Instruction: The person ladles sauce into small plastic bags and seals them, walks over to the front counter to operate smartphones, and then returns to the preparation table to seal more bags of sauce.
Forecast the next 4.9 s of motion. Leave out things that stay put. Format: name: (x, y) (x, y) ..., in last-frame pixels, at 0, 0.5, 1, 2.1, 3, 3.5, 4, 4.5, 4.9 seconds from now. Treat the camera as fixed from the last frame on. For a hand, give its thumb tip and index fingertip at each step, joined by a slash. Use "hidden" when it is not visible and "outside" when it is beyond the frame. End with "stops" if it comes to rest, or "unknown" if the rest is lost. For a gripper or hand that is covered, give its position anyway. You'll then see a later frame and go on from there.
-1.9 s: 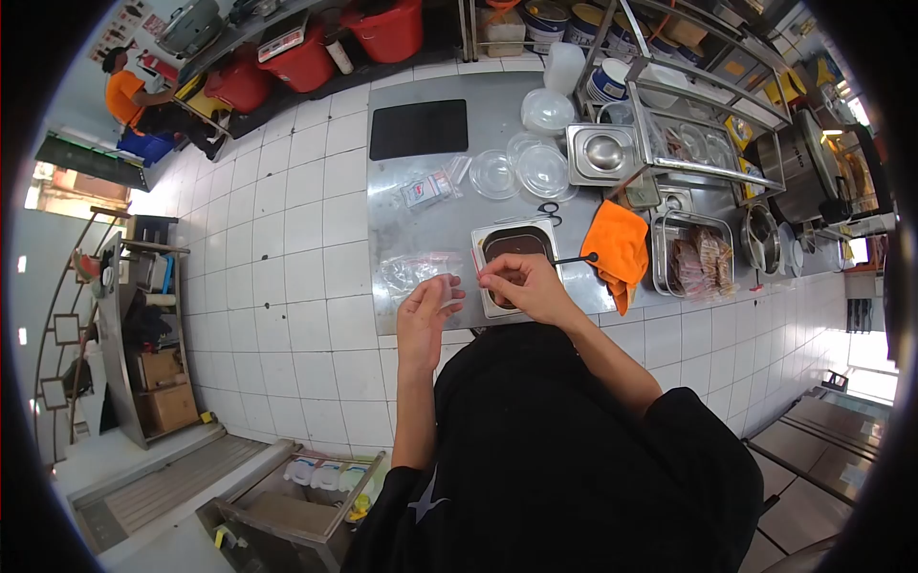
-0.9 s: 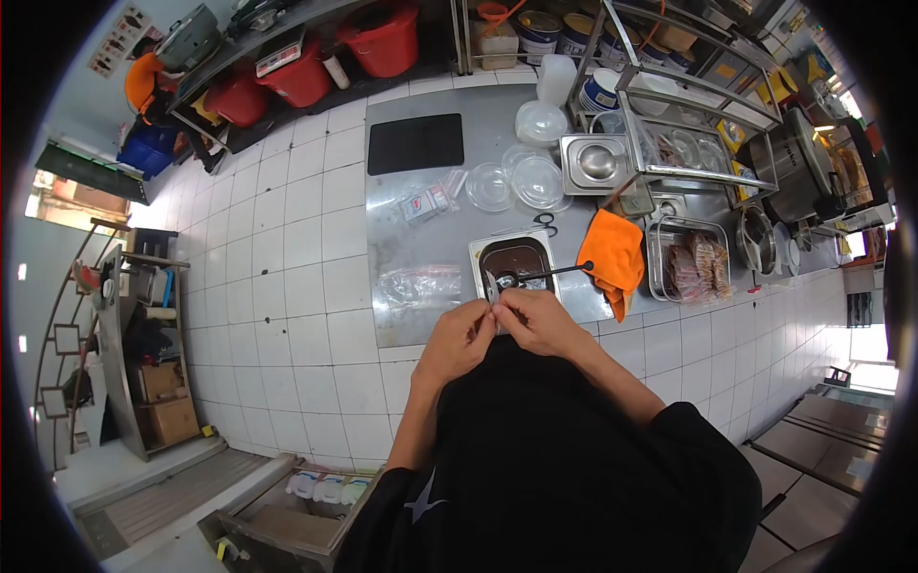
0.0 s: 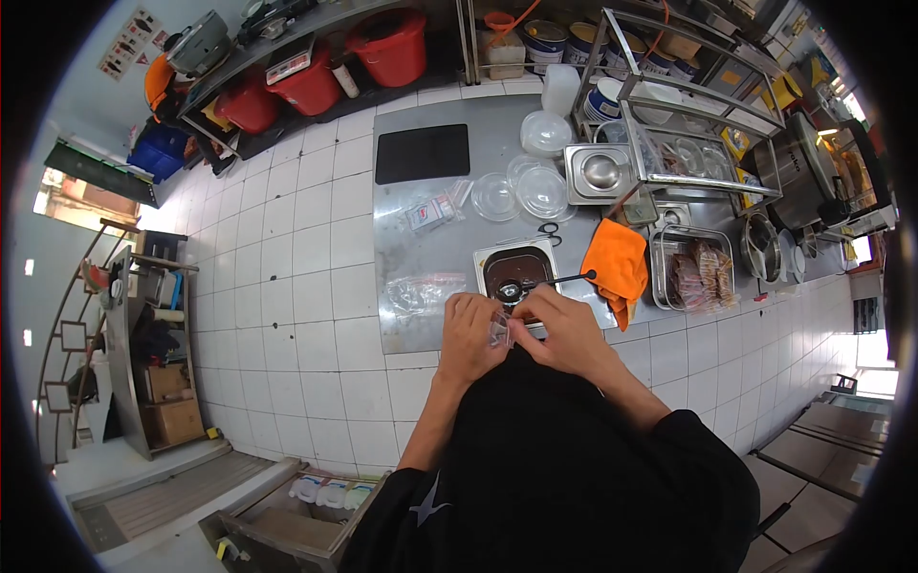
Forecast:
small clear plastic bag: (499, 332) (510, 332) hidden (453, 306) (517, 280) (521, 271) (514, 260) (516, 265) (534, 269)
black ladle: (546, 284) (546, 284) (546, 284) (563, 267) (594, 256) (604, 265) (581, 276) (583, 279) (603, 259)
left hand: (507, 329)/(500, 309) (511, 338)/(514, 317) (519, 338)/(522, 321) (475, 304)/(465, 297) (520, 286)/(518, 268) (555, 267)/(546, 247) (545, 254)/(535, 244) (552, 264)/(541, 248) (563, 277)/(555, 249)
right hand: (519, 328)/(523, 319) (494, 370)/(517, 356) (496, 375)/(523, 358) (609, 252)/(595, 260) (687, 257)/(667, 265) (699, 291)/(667, 290) (674, 352)/(638, 338) (673, 335)/(639, 328) (684, 301)/(664, 294)

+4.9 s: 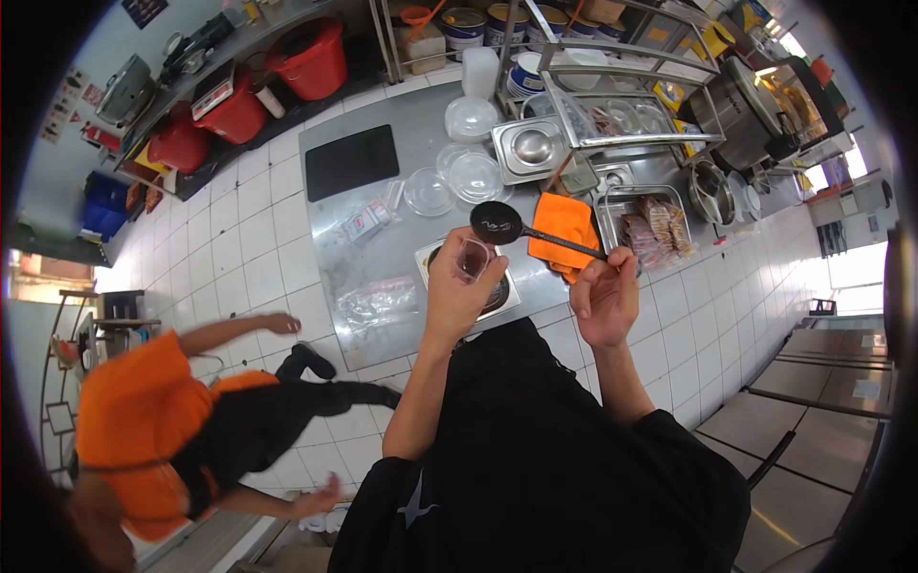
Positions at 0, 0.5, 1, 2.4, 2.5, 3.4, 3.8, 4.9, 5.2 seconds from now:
small clear plastic bag: (472, 261) (471, 269) (531, 262) (658, 238) hidden hidden hidden hidden hidden
black ladle: (542, 236) (517, 270) hidden (502, 277) (502, 277) hidden hidden hidden hidden
left hand: (504, 263)/(490, 236) (459, 290)/(479, 215) (518, 250)/(510, 242) (663, 218)/(660, 222) (653, 211)/(644, 210) (768, 240)/(763, 245) (778, 282)/(773, 281) (769, 228)/(766, 229) (801, 225)/(799, 226)
right hand: (637, 263)/(613, 261) (524, 278)/(531, 266) (550, 252)/(549, 249) (724, 406)/(722, 408) (717, 418)/(713, 421) (724, 366)/(720, 369) (696, 380)/(695, 385) (783, 304)/(781, 304) (793, 292)/(792, 292)

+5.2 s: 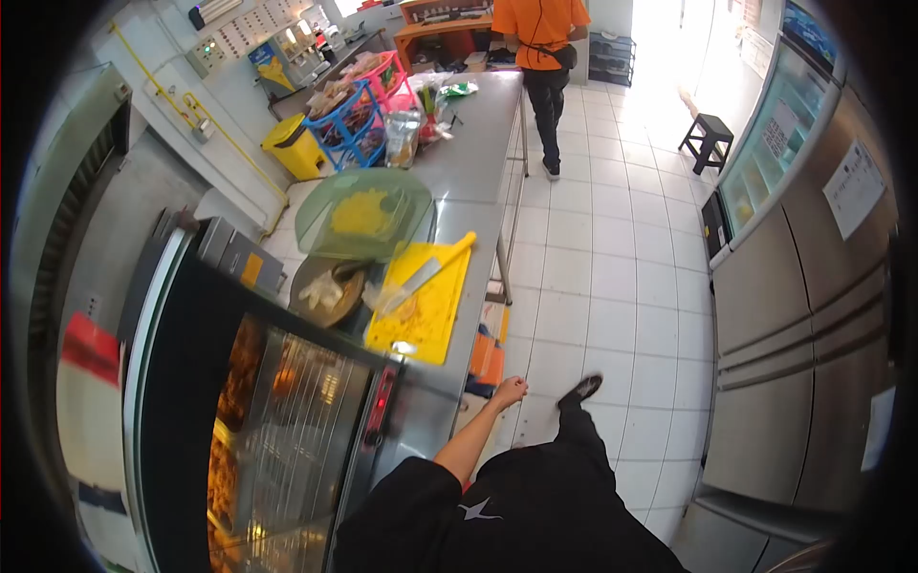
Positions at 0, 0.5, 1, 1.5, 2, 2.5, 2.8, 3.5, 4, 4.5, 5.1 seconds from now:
left hand: (524, 387)/(524, 391) (525, 325)/(524, 334) (543, 231)/(540, 239) (542, 118)/(543, 122) (536, 107)/(537, 111) (527, 78)/(528, 81) (507, 48)/(508, 50) (490, 58)/(492, 61) (491, 48)/(492, 52) (499, 46)/(499, 50) (499, 45)/(499, 49)
right hand: (611, 500)/(607, 506) (654, 255)/(652, 259) (640, 223)/(638, 228) (619, 164)/(621, 168) (598, 79)/(601, 79) (593, 86)/(593, 89) (574, 65)/(575, 68) (508, 14)/(511, 14) stops

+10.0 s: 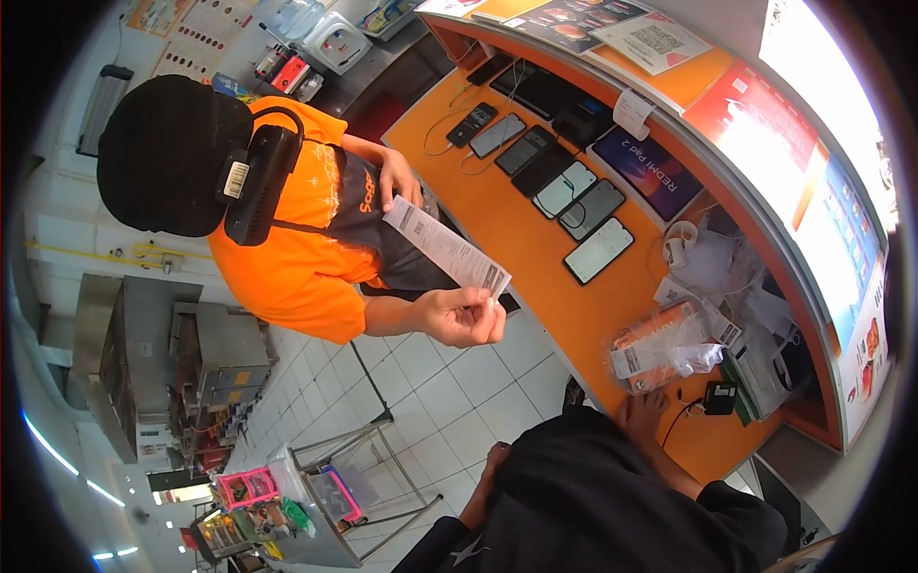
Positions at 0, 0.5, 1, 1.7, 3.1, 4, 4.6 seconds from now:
left hand: (514, 444)/(509, 447) (513, 444)/(508, 446) (512, 444)/(509, 446) (502, 433)/(502, 437) (456, 141)/(455, 128) stops
right hand: (627, 402)/(637, 389) (627, 402)/(636, 390) (626, 402)/(637, 391) (627, 403)/(635, 391) (555, 326)/(589, 338) stops

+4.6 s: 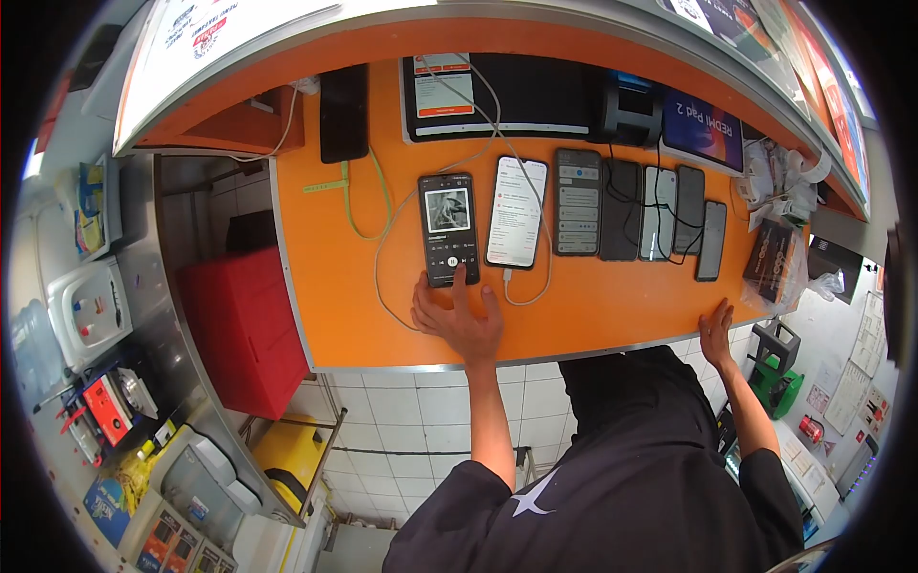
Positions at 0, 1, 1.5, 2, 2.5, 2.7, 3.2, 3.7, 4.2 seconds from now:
left hand: (480, 288)/(463, 267) (480, 286)/(464, 276) (484, 285)/(459, 262) (483, 289)/(439, 278) (458, 306)/(420, 302) (453, 311)/(419, 311) (456, 303)/(420, 299) (463, 308)/(428, 301) (460, 297)/(432, 291)
right hand: (703, 318)/(725, 300) (702, 318)/(725, 299) (703, 318)/(724, 300) (704, 326)/(729, 308) (705, 324)/(731, 311) (702, 330)/(729, 309) (702, 326)/(724, 306) (698, 329)/(725, 313) (706, 335)/(721, 331)

